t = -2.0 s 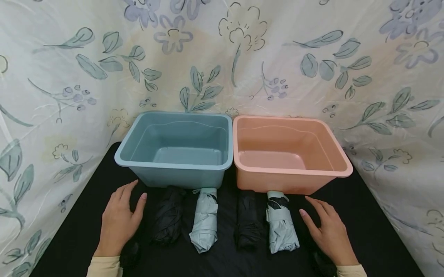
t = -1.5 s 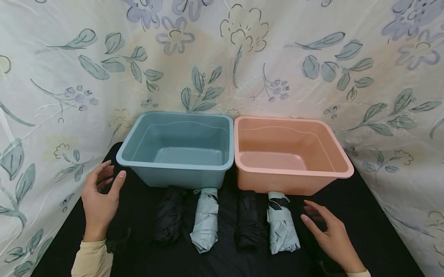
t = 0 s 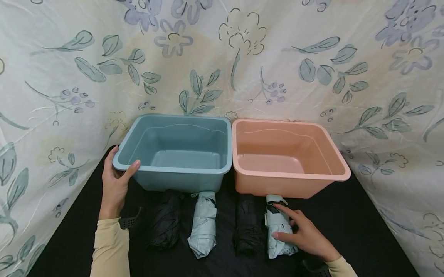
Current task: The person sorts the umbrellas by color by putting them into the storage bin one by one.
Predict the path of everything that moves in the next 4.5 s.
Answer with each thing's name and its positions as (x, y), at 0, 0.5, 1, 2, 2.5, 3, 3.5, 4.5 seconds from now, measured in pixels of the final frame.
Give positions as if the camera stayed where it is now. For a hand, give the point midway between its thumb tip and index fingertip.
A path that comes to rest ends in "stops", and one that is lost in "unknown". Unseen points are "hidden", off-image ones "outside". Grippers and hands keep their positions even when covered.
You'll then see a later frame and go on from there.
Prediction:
light blue folded umbrella with black patch: (279, 226) (276, 227) (279, 229) (274, 222) (246, 190) (218, 161) (184, 145) (160, 143)
right hand: (277, 219) (270, 220) (274, 221) (270, 210) (244, 182) (213, 154) (178, 134) (154, 131)

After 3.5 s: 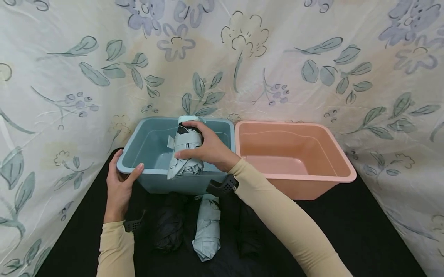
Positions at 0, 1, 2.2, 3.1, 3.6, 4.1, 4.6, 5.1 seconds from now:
light blue folded umbrella with black patch: (187, 148) (163, 145) (150, 146) (148, 149) (148, 153) (150, 158) (155, 164) (155, 164)
right hand: (181, 137) (158, 134) (149, 133) (145, 138) (144, 142) (144, 144) (142, 142) (146, 140)

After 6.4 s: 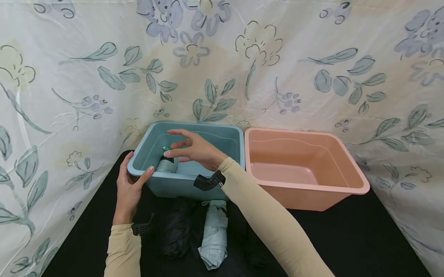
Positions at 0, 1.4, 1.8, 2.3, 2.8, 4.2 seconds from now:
black folded umbrella: (255, 246) (255, 246) (255, 246) (255, 246) (255, 246) (261, 232)
right hand: (168, 142) (214, 189) (235, 203) (259, 212) (264, 219) (253, 225)

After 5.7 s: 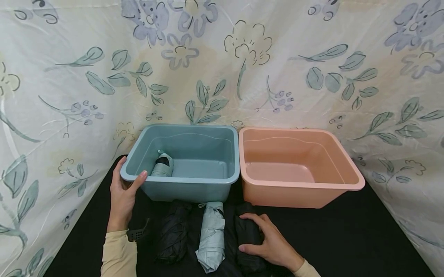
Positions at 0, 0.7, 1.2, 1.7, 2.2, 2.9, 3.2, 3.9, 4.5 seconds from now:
black folded umbrella: (249, 236) (249, 240) (251, 238) (255, 236) (262, 239) (273, 221) (275, 202) (273, 161) (261, 152)
right hand: (242, 230) (243, 234) (244, 231) (250, 229) (259, 232) (272, 209) (274, 192) (271, 151) (259, 141)

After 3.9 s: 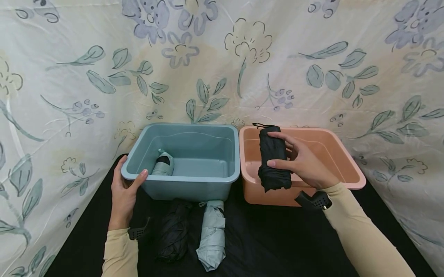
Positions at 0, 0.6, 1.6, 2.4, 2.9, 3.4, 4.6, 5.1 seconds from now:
black folded umbrella: (274, 158) (262, 149) (256, 154) (256, 159) (256, 160) (255, 163) (253, 169) (253, 169)
right hand: (272, 148) (259, 138) (249, 145) (247, 154) (248, 157) (248, 159) (248, 153) (250, 151)

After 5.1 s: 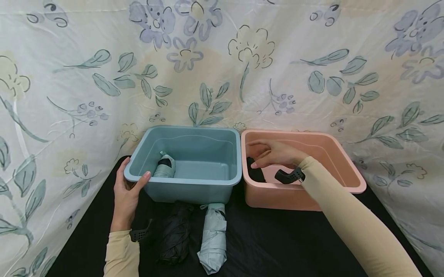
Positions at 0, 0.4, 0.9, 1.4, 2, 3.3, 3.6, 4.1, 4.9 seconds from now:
right hand: (252, 154) (256, 156) (259, 166) (260, 181) (251, 206) (223, 223) (215, 226) (210, 227) (205, 234)

